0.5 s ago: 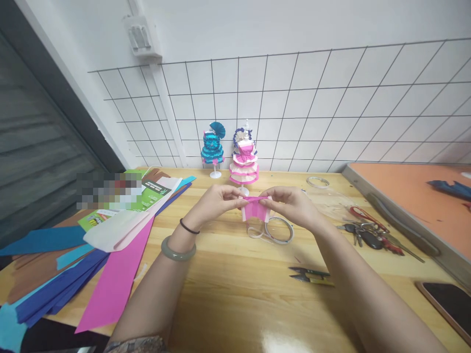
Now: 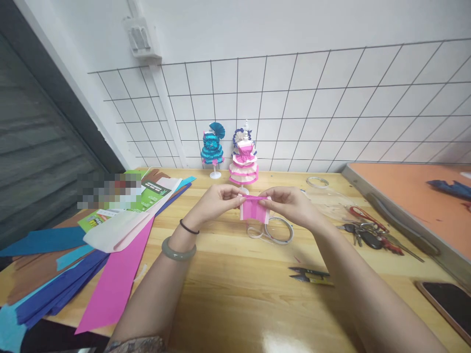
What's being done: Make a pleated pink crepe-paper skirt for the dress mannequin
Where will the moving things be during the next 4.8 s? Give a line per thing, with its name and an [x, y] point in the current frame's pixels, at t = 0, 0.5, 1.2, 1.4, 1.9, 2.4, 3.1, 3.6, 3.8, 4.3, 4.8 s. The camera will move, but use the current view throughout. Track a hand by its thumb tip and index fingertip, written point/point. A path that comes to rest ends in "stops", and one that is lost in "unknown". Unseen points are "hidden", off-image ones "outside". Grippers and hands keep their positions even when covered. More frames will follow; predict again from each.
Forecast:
pink crepe-paper piece with white edges: [254, 207] [254, 206] [253, 204] [252, 203] [251, 204] [252, 204] [251, 203] [250, 199] [251, 193] stops
left hand: [248, 200]/[249, 198] [247, 204]/[248, 194] [246, 199]/[246, 193] [245, 198]/[246, 193] [244, 196]/[244, 191] [240, 195]/[244, 191] [238, 190]/[243, 193] [244, 198]/[248, 184] [242, 195]/[248, 188] [240, 193]/[243, 191] [248, 197]/[254, 188]
right hand: [261, 202]/[257, 203] [261, 202]/[259, 203] [262, 201]/[259, 201] [263, 200]/[259, 200] [264, 199]/[254, 193] [266, 200]/[259, 195] [262, 200]/[258, 198] [262, 196]/[257, 190] [265, 194]/[258, 184] [264, 194]/[260, 193] [260, 198]/[256, 197]

